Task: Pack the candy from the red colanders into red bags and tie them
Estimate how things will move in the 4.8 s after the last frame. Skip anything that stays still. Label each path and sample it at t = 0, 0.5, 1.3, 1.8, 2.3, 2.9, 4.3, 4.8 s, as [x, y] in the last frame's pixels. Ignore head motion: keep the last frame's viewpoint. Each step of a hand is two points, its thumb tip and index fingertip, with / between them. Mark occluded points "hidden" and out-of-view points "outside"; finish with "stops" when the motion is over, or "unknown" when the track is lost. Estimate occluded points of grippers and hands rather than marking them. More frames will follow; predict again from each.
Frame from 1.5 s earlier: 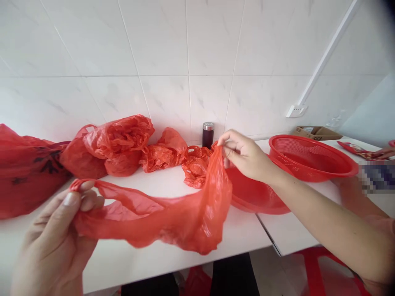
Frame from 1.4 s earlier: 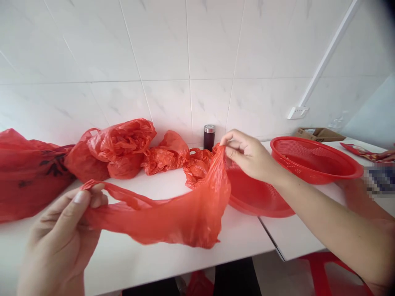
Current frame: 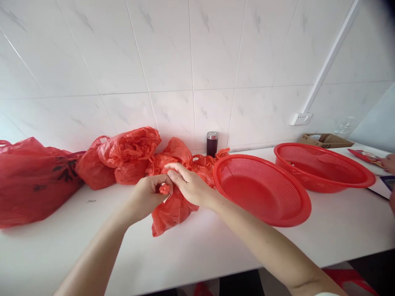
red plastic bag: hidden hidden [174, 225] [177, 222] [178, 217] [177, 211] [146, 189] [99, 212]
left hand: [166, 195]/[168, 196] [164, 195]/[171, 186] [150, 213]/[161, 211] [163, 216]/[171, 205] [161, 219]/[171, 203] [158, 211]/[163, 213] [139, 183]/[134, 183] unknown
right hand: [170, 173]/[164, 170] [170, 190]/[175, 198] [186, 201]/[184, 201] [191, 199]/[190, 200] [195, 194]/[194, 195] [205, 190]/[202, 192] [205, 190]/[205, 189] [201, 191]/[202, 190]

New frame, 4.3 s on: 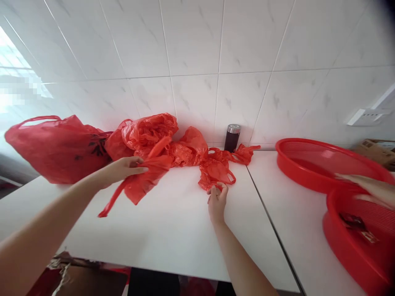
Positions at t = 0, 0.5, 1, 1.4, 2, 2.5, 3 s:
red plastic bag: [145, 178] [97, 194] [42, 211] stops
red plastic bag: [211, 178] [211, 178] [209, 177] [188, 195] [188, 210] [149, 260] [182, 231]
right hand: [215, 186]/[215, 185] [212, 187]/[213, 186] [210, 188]/[208, 185] [193, 200]/[187, 195] [213, 193]/[207, 192] [183, 216]/[173, 213] [231, 238]/[206, 221]

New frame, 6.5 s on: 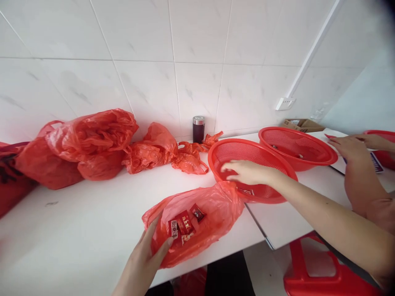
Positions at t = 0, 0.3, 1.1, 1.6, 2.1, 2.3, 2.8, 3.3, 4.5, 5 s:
red plastic bag: [194, 220] [194, 221] [186, 233] [165, 234] [145, 256] [148, 252] [142, 228] [157, 244] [152, 214] [154, 214]
red and white candy packets: [249, 192] [247, 192] [192, 238] hidden hidden hidden hidden hidden hidden hidden
left hand: [169, 233]/[162, 213] [158, 242]/[153, 216] [118, 245]/[122, 253] unknown
right hand: [230, 181]/[222, 176] [249, 198]/[245, 192] [240, 196]/[224, 193] [220, 155]/[211, 145] [128, 175]/[89, 177] [124, 185]/[106, 168] [151, 184]/[146, 181] [151, 186]/[152, 194] [167, 197]/[168, 198] [170, 198]/[168, 197]

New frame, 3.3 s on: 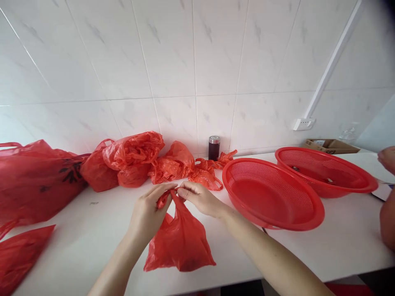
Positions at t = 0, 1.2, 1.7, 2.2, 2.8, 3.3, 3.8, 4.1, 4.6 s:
red plastic bag: [179, 240] [171, 222] [172, 223] [173, 226] [175, 232] [179, 232] [176, 223] [174, 227] [178, 229]
left hand: [171, 194]/[177, 187] [152, 210]/[156, 216] [151, 211]/[154, 215] [155, 211]/[160, 215] [170, 219]/[171, 213] [169, 216]/[176, 213] [153, 224]/[160, 224] [161, 223]/[166, 218] [169, 219]/[173, 220]
right hand: [177, 191]/[177, 198] [184, 208]/[185, 208] [186, 209]/[185, 209] [187, 210]/[188, 215] [182, 219]/[180, 214] [187, 203]/[190, 205] [196, 194]/[199, 188] [182, 210]/[188, 195] [184, 214]/[181, 213]

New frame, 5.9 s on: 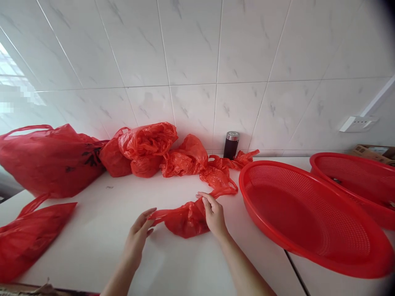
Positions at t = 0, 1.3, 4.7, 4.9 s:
red plastic bag: [186, 220] [53, 238] hidden hidden
red plastic colander: [358, 183] [358, 183] [251, 214] [256, 220]
left hand: [153, 215]/[157, 210] [44, 224]/[37, 233] unknown
right hand: [205, 197]/[199, 194] [205, 200]/[205, 194] outside outside

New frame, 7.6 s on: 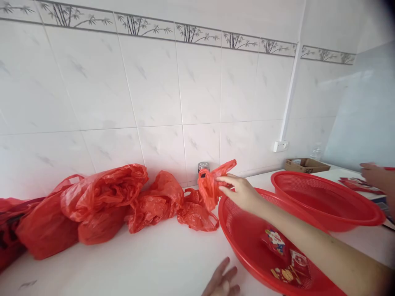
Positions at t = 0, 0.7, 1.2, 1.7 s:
red plastic bag: [210, 185] outside outside outside
left hand: [219, 279]/[227, 259] outside outside outside
right hand: [222, 186]/[214, 179] [223, 248]/[209, 221] [205, 283]/[196, 279] outside/[189, 288]

